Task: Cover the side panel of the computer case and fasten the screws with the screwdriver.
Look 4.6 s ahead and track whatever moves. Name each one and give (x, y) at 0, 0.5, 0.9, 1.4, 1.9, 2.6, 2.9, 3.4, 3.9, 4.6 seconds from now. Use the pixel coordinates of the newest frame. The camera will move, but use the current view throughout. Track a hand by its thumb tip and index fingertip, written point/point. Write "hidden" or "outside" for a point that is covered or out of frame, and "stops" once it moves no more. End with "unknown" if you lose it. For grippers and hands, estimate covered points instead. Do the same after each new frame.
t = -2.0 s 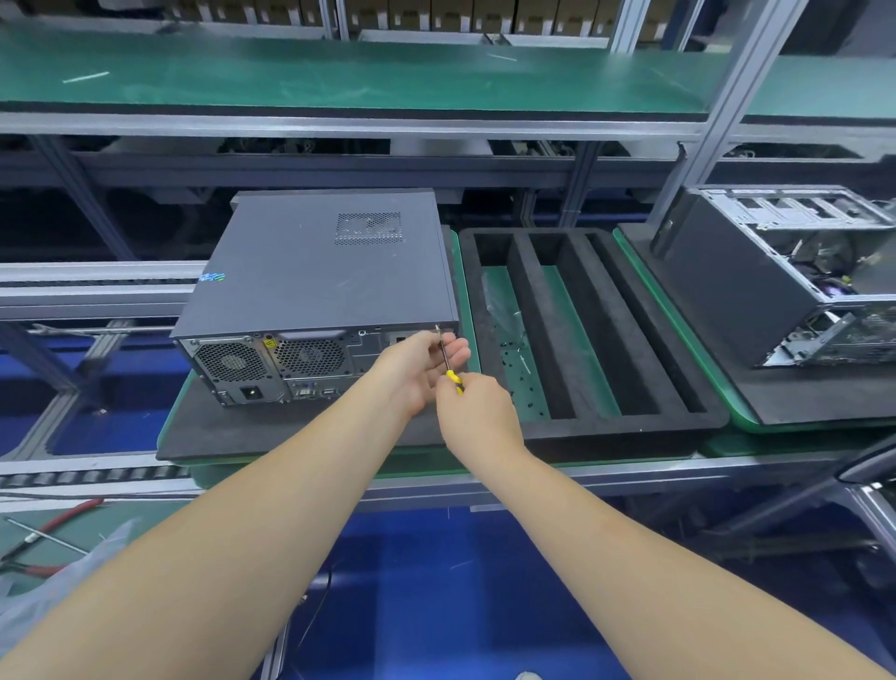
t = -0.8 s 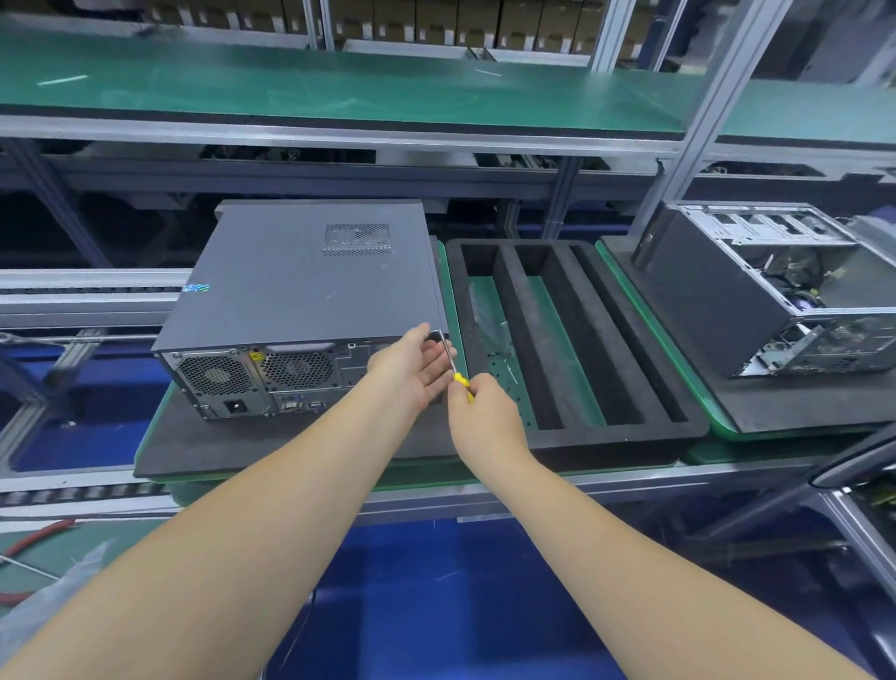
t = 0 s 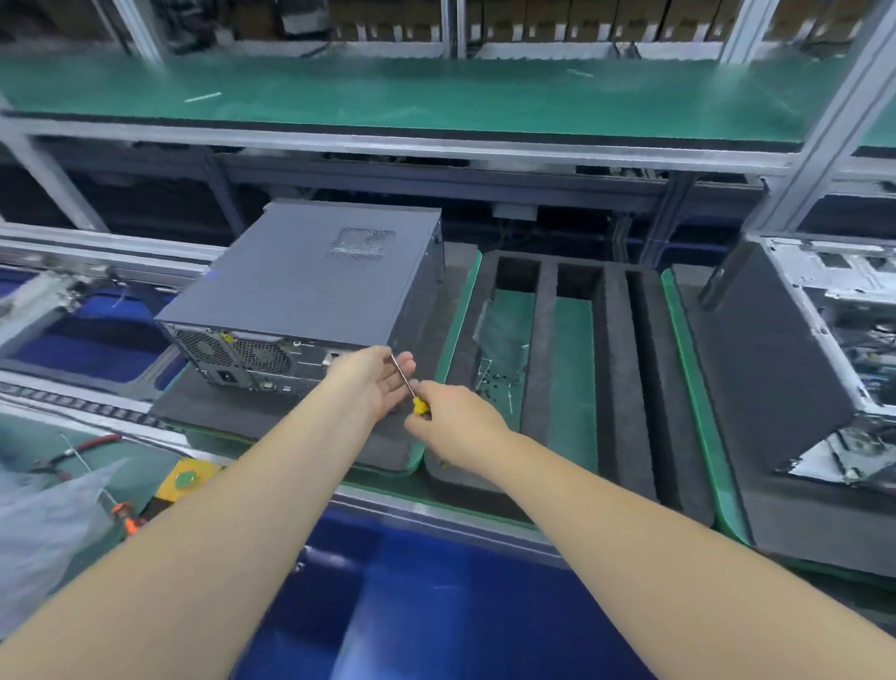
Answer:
yellow and black screwdriver: (419, 404) (531, 379) (543, 375) (539, 367) (472, 309) (334, 408) (335, 442) (350, 433) (351, 422) (365, 411)
small metal screw: hidden hidden hidden hidden (437, 264) (325, 356) (341, 385) (361, 372) (359, 367) (369, 361)
left hand: (388, 354)/(397, 355) (491, 408)/(500, 407) (505, 384)/(506, 389) (507, 351)/(516, 351) (429, 268)/(431, 262) (321, 357)/(317, 351) (337, 381)/(336, 377) (356, 367)/(350, 364) (355, 370)/(351, 365) (365, 363)/(357, 361)
right hand: (411, 417)/(418, 420) (533, 388)/(539, 394) (541, 382)/(548, 387) (538, 372)/(546, 379) (469, 318)/(482, 331) (330, 415)/(326, 434) (335, 447)/(325, 467) (350, 429)/(338, 452) (350, 417)/(338, 442) (359, 404)/(355, 425)

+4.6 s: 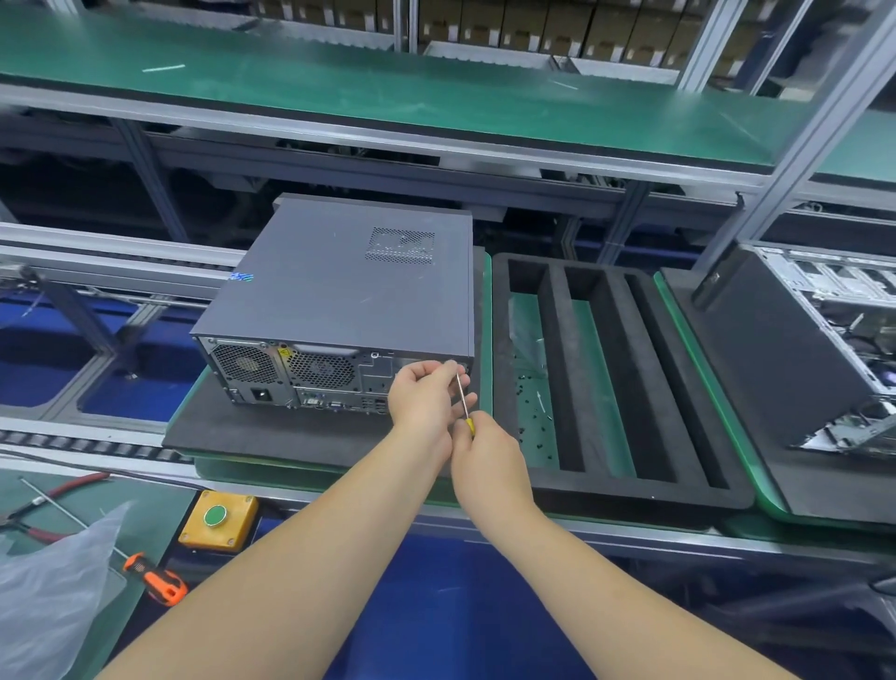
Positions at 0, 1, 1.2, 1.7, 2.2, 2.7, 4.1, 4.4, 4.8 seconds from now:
yellow and black screwdriver: (469, 422) (460, 414) (461, 414) (455, 406) (460, 404) (462, 415) (479, 426) (489, 425) (576, 402)
left hand: (453, 372)/(442, 371) (442, 380)/(442, 373) (446, 374)/(450, 371) (449, 370)/(450, 370) (452, 376)/(454, 371) (450, 367)/(465, 369) (452, 363)/(469, 367) (448, 375)/(461, 375) (544, 423)/(560, 429)
right hand: (463, 416)/(456, 438) (456, 407)/(449, 431) (457, 406)/(449, 430) (458, 405)/(435, 423) (454, 406)/(459, 416) (473, 398)/(450, 416) (471, 418)/(471, 445) (482, 415)/(482, 442) (573, 398)/(578, 419)

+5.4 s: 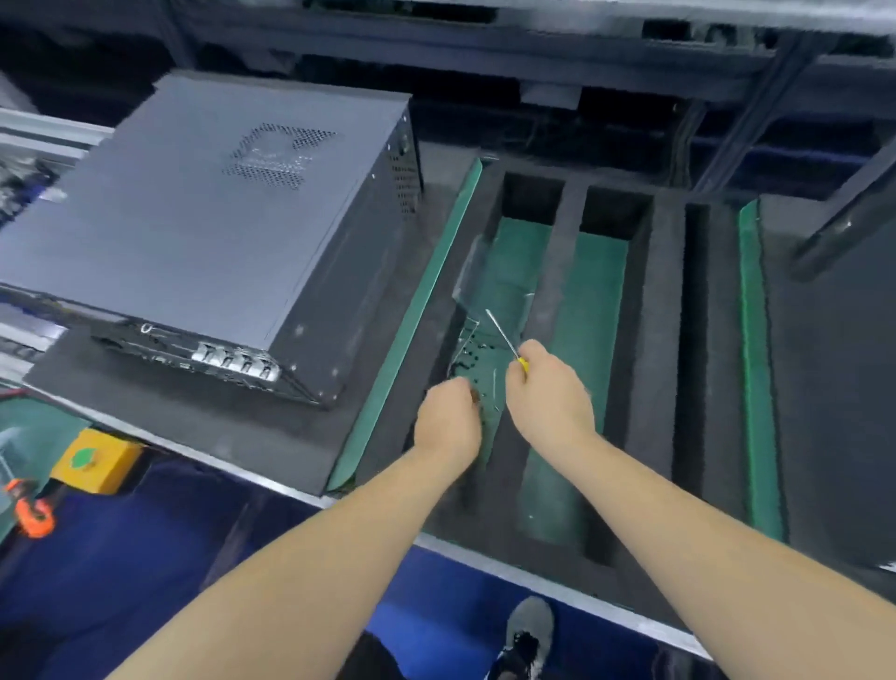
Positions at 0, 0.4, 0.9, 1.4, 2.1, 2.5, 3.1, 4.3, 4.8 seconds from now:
yellow and black screwdriver: (522, 363) (528, 353) (528, 352) (345, 197) outside outside outside (7, 349) (16, 358)
small metal screw: hidden hidden hidden hidden outside outside (41, 309) (47, 296) (52, 306)
left hand: (459, 402)/(467, 405) (485, 401)/(482, 403) (473, 389)/(477, 386) (269, 165)/(287, 163) outside outside (34, 316)/(61, 319) (48, 299)/(63, 309) (46, 308)/(68, 315)
right hand: (527, 361)/(529, 378) (531, 355)/(531, 365) (534, 358)/(536, 371) (345, 196)/(339, 233) outside outside outside outside/(10, 355) outside/(21, 368)

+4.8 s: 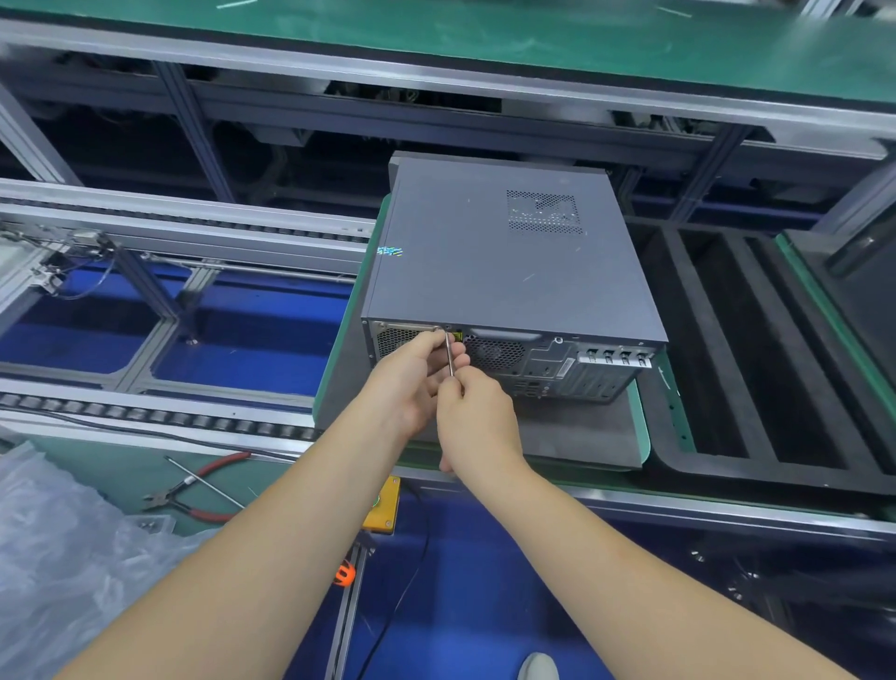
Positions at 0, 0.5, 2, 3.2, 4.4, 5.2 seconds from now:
yellow and black screwdriver: (452, 376) (454, 383) (457, 371) (453, 373) (461, 397) (467, 393)
left hand: (446, 335)/(458, 340) (436, 344)/(447, 347) (449, 333)/(462, 338) (457, 345)/(472, 347) stops
right hand: (456, 380)/(437, 387) (460, 387)/(445, 407) (457, 375)/(442, 374) (464, 378)/(450, 380) (448, 409)/(464, 411) (452, 387)/(470, 407)

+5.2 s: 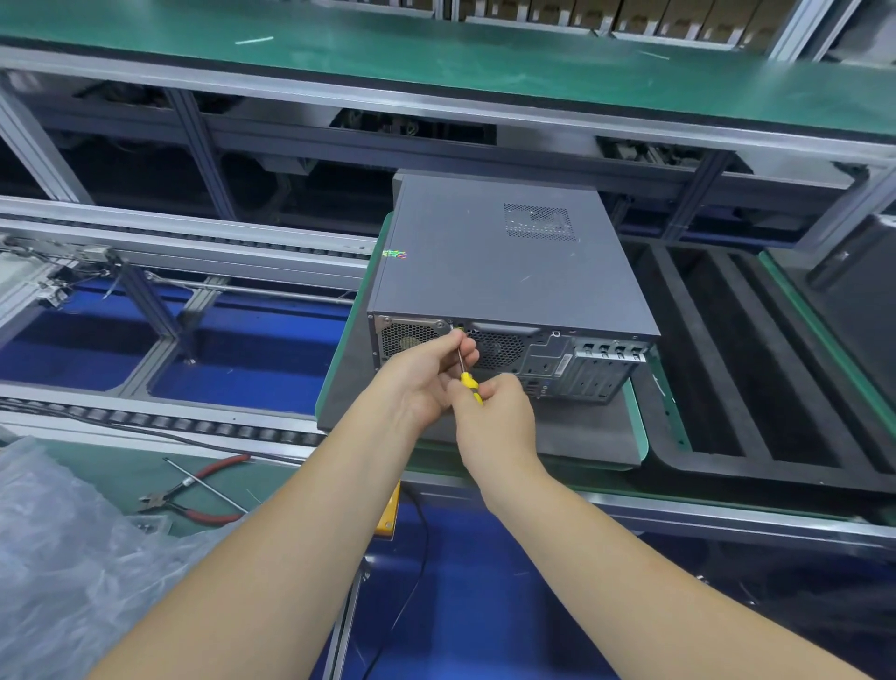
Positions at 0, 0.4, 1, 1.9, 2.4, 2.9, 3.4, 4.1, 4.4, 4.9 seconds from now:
yellow and black screwdriver: (469, 381) (465, 374) (464, 371) (463, 371) (469, 378) (464, 370) (464, 371) (487, 368) (500, 352) (379, 401)
left hand: (464, 336)/(471, 340) (460, 332)/(468, 335) (452, 327)/(470, 332) (451, 332)/(469, 335) (453, 331)/(471, 338) (459, 334)/(466, 343) (454, 333)/(466, 333) (455, 334)/(467, 333) (469, 333)/(482, 332) (351, 382)/(345, 383)
right hand: (455, 376)/(472, 395) (471, 372)/(455, 405) (474, 372)/(458, 405) (468, 369)/(458, 391) (462, 374)/(459, 394) (468, 372)/(452, 396) (472, 369)/(459, 390) (494, 379)/(477, 401) (496, 354)/(495, 381) (361, 413)/(389, 412)

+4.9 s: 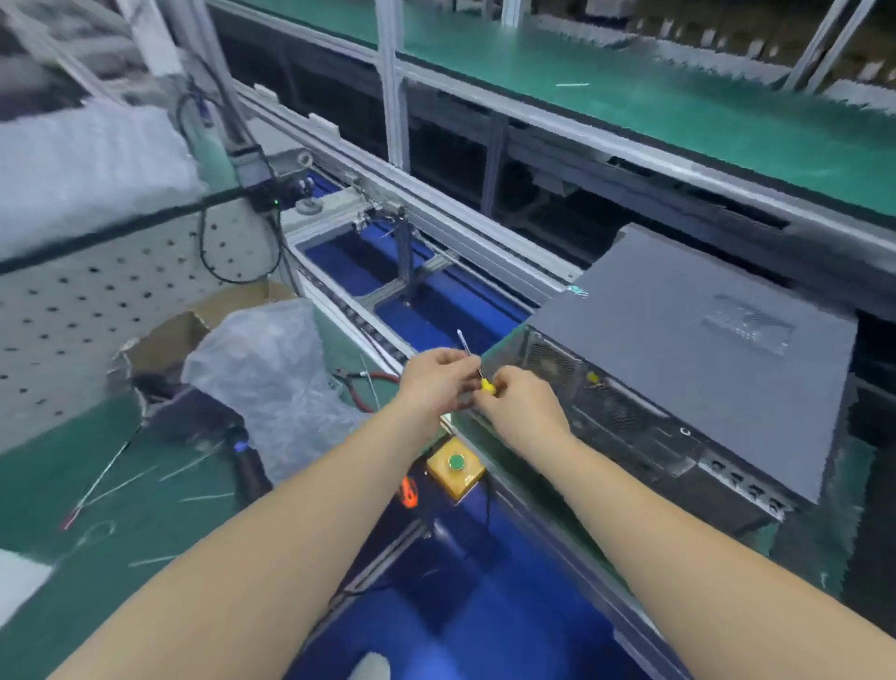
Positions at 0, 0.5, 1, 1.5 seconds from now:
yellow and black screwdriver: (486, 384) (181, 526) (193, 526) (204, 526)
left hand: (479, 365)/(475, 363) (187, 521)/(187, 508) (195, 486)/(199, 467) (445, 475)/(455, 470)
right hand: (474, 389)/(492, 400) (209, 526)/(220, 526) (219, 498)/(209, 511) (490, 471)/(481, 465)

